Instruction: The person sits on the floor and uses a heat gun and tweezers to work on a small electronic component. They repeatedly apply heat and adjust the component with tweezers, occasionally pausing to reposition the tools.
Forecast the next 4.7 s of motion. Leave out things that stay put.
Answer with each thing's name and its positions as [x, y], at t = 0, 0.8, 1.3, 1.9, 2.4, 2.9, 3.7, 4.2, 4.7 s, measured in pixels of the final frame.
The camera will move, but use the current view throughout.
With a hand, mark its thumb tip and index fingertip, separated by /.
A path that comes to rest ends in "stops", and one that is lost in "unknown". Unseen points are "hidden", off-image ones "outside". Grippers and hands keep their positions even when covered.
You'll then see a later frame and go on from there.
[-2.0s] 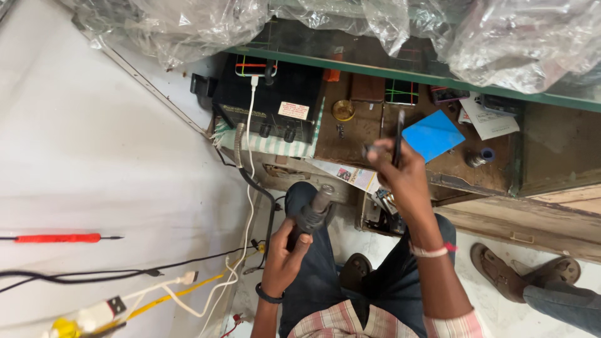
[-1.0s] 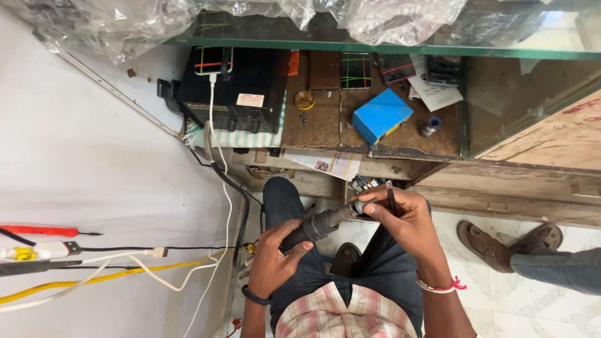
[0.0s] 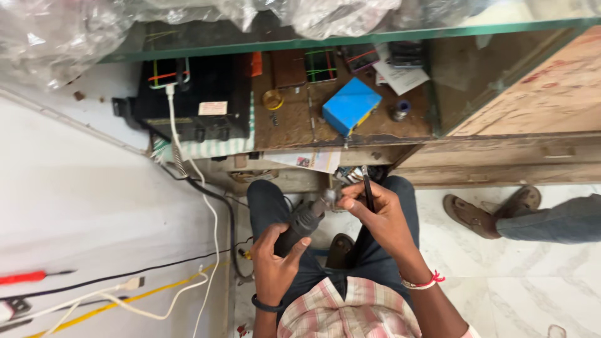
black hot air gun: [302, 223] [268, 216] [255, 210] [262, 211] [265, 218] [280, 220] [312, 207] stops
small metal nozzle: [331, 196] [278, 179] [261, 176] [270, 176] [273, 183] [296, 191] [337, 177] stops
black tweezers: [368, 190] [310, 136] [282, 112] stops
thin silver screwdriver: [311, 113] [311, 113] [311, 113] hidden hidden [374, 168] [395, 190] [385, 193] [382, 195]
left hand: [308, 237]/[291, 229] [274, 227]/[265, 231] [258, 223]/[262, 220] [255, 222]/[267, 223] [258, 226]/[270, 229] [283, 229]/[271, 230] [316, 224]/[295, 221] stops
right hand: [347, 200]/[343, 194] [311, 144]/[312, 131] [308, 127]/[306, 105] [311, 109]/[312, 98] [300, 112]/[298, 87] [378, 174]/[371, 165] [390, 191]/[434, 171] [382, 193]/[418, 183] [381, 195]/[413, 194]

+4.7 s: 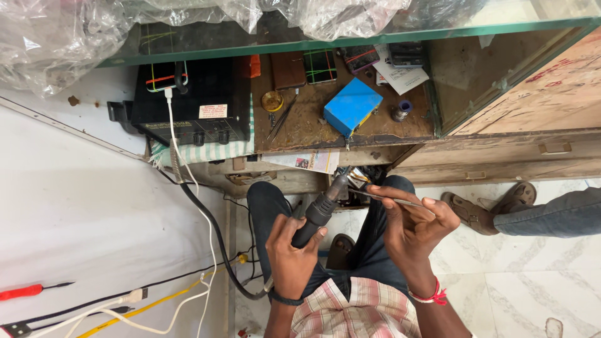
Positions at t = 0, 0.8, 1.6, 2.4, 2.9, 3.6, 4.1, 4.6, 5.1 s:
black hot air gun: [319, 212] [316, 212] [314, 215] [316, 213] [321, 216] [318, 229] [327, 242] [327, 236] [317, 215]
small metal nozzle: [342, 179] [338, 180] [335, 181] [335, 179] [336, 177] [332, 189] [352, 206] [356, 203] [333, 180]
thin silver screwdriver: [390, 199] [378, 201] [374, 201] [373, 197] [395, 199] [389, 183] [382, 192] [388, 189] [406, 190]
left hand: [325, 229]/[304, 226] [325, 231]/[302, 229] [324, 232]/[298, 232] [326, 232]/[301, 233] [326, 233]/[313, 230] [305, 239]/[319, 244] [309, 246]/[329, 253] [313, 246]/[325, 251] [322, 233]/[311, 228]
right hand: [388, 199]/[421, 198] [386, 204]/[407, 193] [376, 204]/[377, 202] [375, 200]/[376, 195] [404, 186]/[397, 193] [383, 183]/[364, 175] [361, 199]/[352, 197] [374, 194]/[361, 191] [414, 188]/[402, 186]

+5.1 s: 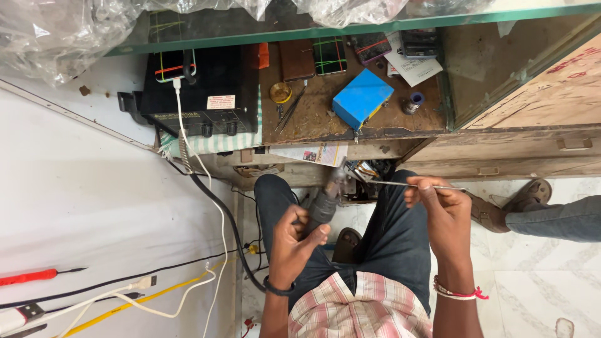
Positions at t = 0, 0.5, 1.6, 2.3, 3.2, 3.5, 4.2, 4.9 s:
black hot air gun: [322, 208] [308, 168] [306, 156] stops
small metal nozzle: [339, 173] [326, 137] [321, 130] stops
thin silver screwdriver: [413, 185] [416, 178] [361, 138] [360, 138] [339, 120] [337, 118] [333, 114] [341, 125]
left hand: [326, 226]/[316, 221] [314, 182]/[298, 176] [306, 172]/[296, 160] stops
right hand: [421, 183]/[409, 181] [414, 178]/[410, 168] [350, 136]/[362, 124] [346, 137]/[360, 125] [333, 117]/[336, 115] [338, 118]/[331, 117] [323, 117]/[332, 116] [329, 120]/[335, 122]

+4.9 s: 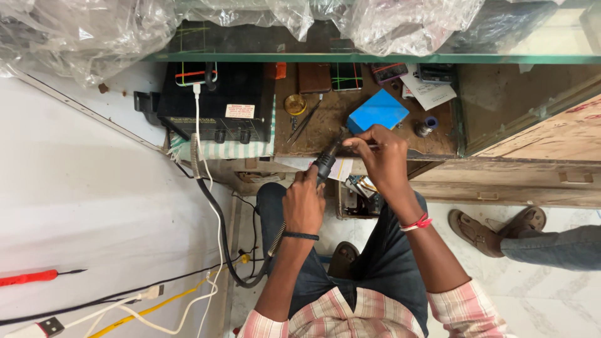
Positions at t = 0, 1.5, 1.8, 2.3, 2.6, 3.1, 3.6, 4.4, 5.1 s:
thin silver screwdriver: [362, 144] [363, 142] [358, 139] [355, 136] [354, 136] [351, 136] [353, 134] [356, 136] [359, 140]
right hand: [351, 138]/[356, 141] [353, 140]/[354, 139] [356, 144]/[351, 140] [351, 136]/[352, 138] [350, 135]/[353, 138] [353, 145]/[348, 126] [351, 137]/[348, 125] [363, 127]/[360, 134] [353, 141]/[353, 141]

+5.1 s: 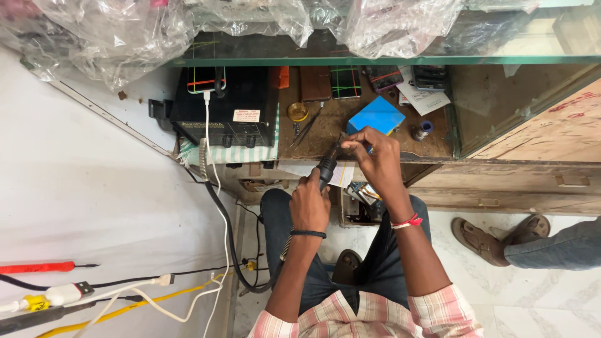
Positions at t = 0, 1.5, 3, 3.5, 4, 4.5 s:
black hot air gun: [326, 170] [344, 221] [363, 243] [369, 244] [358, 241] [361, 244]
small metal nozzle: [337, 146] [368, 192] [399, 217] [387, 213] [375, 211] [375, 212]
thin silver screwdriver: [355, 142] [394, 186] [428, 238] [394, 259] [393, 252] [387, 268]
left hand: [324, 189]/[316, 172] [344, 236]/[337, 230] [366, 260]/[345, 255] [385, 262]/[373, 213] [379, 258]/[370, 216] [378, 259]/[364, 216]
right hand: [349, 143]/[350, 143] [374, 185]/[369, 192] [417, 242]/[414, 232] [389, 227]/[398, 223] [381, 222]/[386, 223] [385, 224]/[389, 222]

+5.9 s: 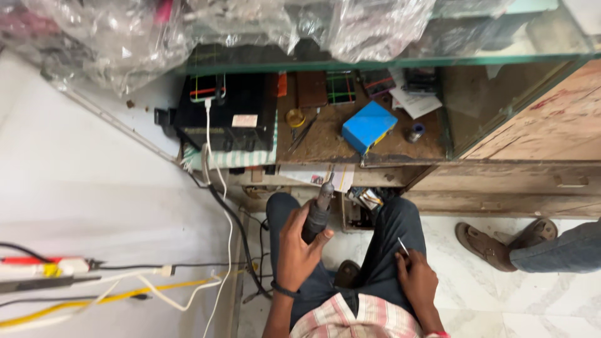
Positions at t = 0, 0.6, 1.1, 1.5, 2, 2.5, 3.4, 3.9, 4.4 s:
black hot air gun: [316, 217] [301, 221] [298, 215] [274, 172] [194, 136] [166, 161] [131, 171] [153, 149] [174, 146]
small metal nozzle: [328, 187] [306, 189] [294, 172] [255, 130] [169, 80] hidden hidden hidden [164, 110]
thin silver screwdriver: [404, 247] [408, 248] [342, 254] [326, 213] [286, 238] [290, 244] [259, 272] [256, 257] [291, 250]
left hand: [335, 229]/[315, 202] [308, 236]/[295, 213] [302, 231]/[299, 209] [290, 239]/[288, 222] [217, 191]/[220, 178] [183, 207]/[186, 186] [161, 196]/[133, 173] [177, 195]/[154, 179] [191, 184]/[176, 172]
right hand: [399, 256]/[403, 253] [402, 254]/[405, 254] [317, 280]/[316, 255] [301, 239]/[300, 223] [273, 257]/[263, 244] [279, 260]/[275, 254] [250, 278]/[240, 271] [255, 268]/[246, 261] [286, 262]/[280, 256]

